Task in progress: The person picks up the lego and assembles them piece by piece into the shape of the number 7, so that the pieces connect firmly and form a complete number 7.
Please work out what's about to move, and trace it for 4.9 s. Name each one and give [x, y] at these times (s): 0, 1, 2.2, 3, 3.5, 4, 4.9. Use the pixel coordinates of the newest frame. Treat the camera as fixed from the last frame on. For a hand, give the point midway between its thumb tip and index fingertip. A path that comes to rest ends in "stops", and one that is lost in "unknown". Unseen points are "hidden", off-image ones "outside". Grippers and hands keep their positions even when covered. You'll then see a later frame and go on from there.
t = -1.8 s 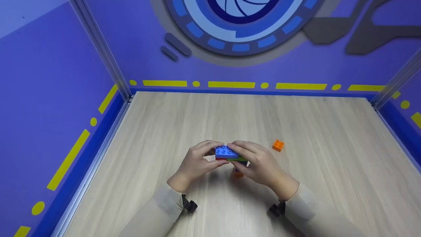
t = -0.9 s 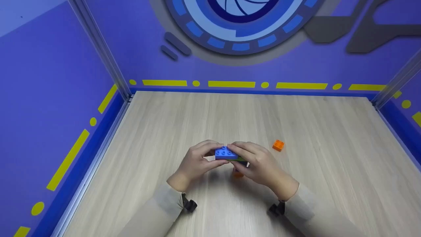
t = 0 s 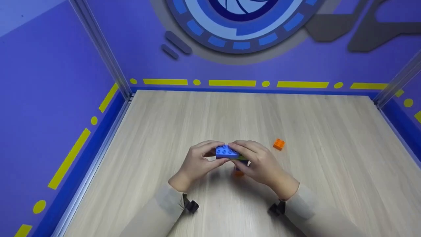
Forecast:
small orange lego brick: [279, 144] [279, 144] [278, 143] [269, 137] [261, 140] [252, 147] [242, 152]
right hand: [232, 156] [277, 135] [280, 145] [272, 140] [265, 143] [256, 151] [245, 153]

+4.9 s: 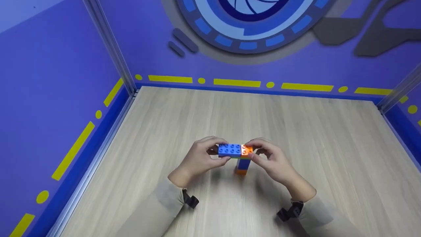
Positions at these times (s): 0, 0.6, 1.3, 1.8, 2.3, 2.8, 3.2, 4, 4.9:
multicolored lego assembly: [238, 157] [239, 157] [239, 156] [239, 156] [239, 156] [240, 151] [242, 145] [245, 139] [245, 137]
small orange lego brick: [247, 151] [248, 150] [248, 151] [248, 152] [248, 151] [249, 143] [249, 136] [250, 130] [248, 127]
left hand: [231, 154] [232, 155] [233, 155] [233, 154] [226, 153] [226, 147] [227, 141] [229, 134] [229, 130]
right hand: [248, 152] [249, 152] [249, 153] [248, 153] [250, 153] [254, 149] [254, 145] [256, 142] [255, 140]

